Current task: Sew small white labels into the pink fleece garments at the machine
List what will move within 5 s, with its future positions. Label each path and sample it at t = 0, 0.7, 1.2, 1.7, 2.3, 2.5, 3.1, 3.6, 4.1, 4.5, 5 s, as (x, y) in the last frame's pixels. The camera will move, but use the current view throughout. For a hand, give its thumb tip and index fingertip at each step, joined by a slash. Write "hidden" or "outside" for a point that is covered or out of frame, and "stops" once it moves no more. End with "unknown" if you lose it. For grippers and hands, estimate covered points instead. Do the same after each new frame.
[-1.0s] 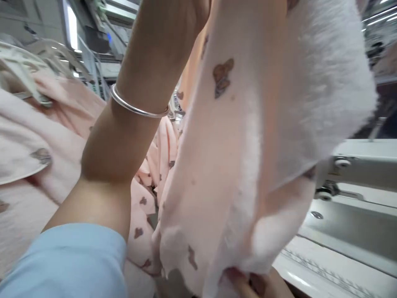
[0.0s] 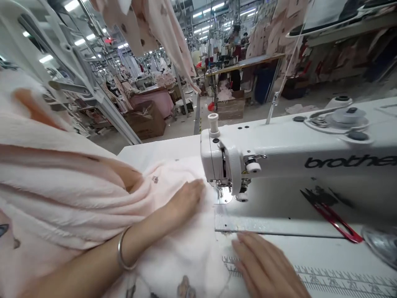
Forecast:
pink fleece garment: (105, 207) (92, 199) (110, 223) (110, 223) (110, 223) (119, 204) (145, 192) (148, 190) (143, 192) (143, 190) (144, 186)
small white label: hidden hidden hidden (215, 227) (216, 228) (219, 206) (225, 211) (225, 212) (226, 211) (226, 210) (226, 204)
left hand: (197, 190)/(204, 188) (197, 185)/(201, 175) (103, 99)/(104, 100) (192, 254)/(190, 262) (203, 225)/(197, 231) (213, 203)/(208, 208) (218, 201)/(216, 204) (217, 200)/(216, 203) (207, 222)/(222, 211) (211, 224)/(221, 208) (209, 218)/(218, 207)

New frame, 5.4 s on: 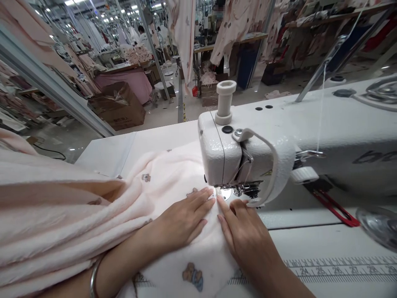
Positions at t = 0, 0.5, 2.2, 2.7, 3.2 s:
pink fleece garment: hidden hidden hidden (105, 194) (129, 190)
small white label: (216, 195) (217, 192) (201, 200) hidden hidden

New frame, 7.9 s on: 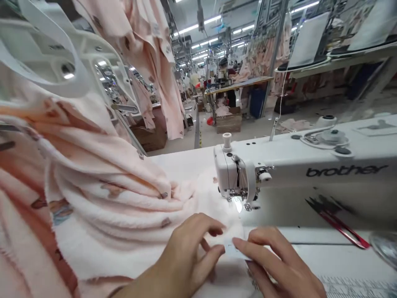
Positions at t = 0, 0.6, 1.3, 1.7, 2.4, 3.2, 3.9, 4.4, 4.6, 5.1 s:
pink fleece garment: (112, 199) (112, 199) (141, 210) (154, 203) (161, 202) (156, 208) (155, 206) (154, 201) stops
small white label: (230, 247) (223, 249) (236, 220) (235, 217) (237, 218) (238, 218) (237, 218) (232, 210) (234, 210) (232, 208)
left hand: (220, 255)/(225, 236) (223, 245)/(215, 251) (232, 214)/(230, 219) (233, 213)/(228, 220) (233, 217)/(231, 220) (230, 249)/(240, 226) (225, 244)/(238, 226) (224, 233)/(232, 218) stops
right hand: (254, 259)/(236, 246) (228, 244)/(233, 263) (250, 268)/(247, 269) (242, 244)/(245, 228) (243, 245)/(243, 222) (242, 245)/(241, 223) (244, 242)/(241, 222) (240, 225)/(237, 212) unknown

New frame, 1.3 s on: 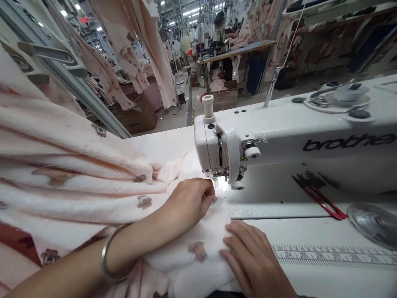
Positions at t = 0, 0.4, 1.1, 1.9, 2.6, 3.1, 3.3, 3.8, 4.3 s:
pink fleece garment: (105, 199) (122, 189) (132, 187) (127, 195) (126, 192) (126, 187) (124, 188) (125, 187) (128, 188)
small white label: (217, 201) (218, 196) (220, 197) (220, 198) (220, 197) (216, 189) (217, 190) (215, 187) (214, 186)
left hand: (213, 195)/(211, 200) (216, 193)/(211, 199) (215, 196)/(214, 199) (210, 227)/(221, 205) (206, 222)/(220, 205) (205, 212)/(215, 197) (204, 213)/(213, 198) (204, 210)/(213, 195) (204, 207)/(213, 195)
right hand: (228, 244)/(225, 244) (223, 222)/(226, 206) (224, 223)/(225, 201) (222, 222)/(223, 202) (224, 220)/(223, 201) (222, 204)/(220, 191) unknown

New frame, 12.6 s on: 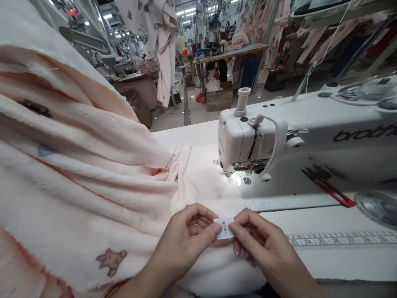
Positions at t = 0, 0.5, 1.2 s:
pink fleece garment: (99, 182) (133, 188) (152, 184)
small white label: (225, 228) (236, 194) (237, 196)
left hand: (225, 227)/(217, 227) (235, 188)/(231, 193) (233, 192)/(229, 198)
right hand: (230, 223)/(236, 240) (246, 225)/(242, 222) (248, 214)/(244, 199)

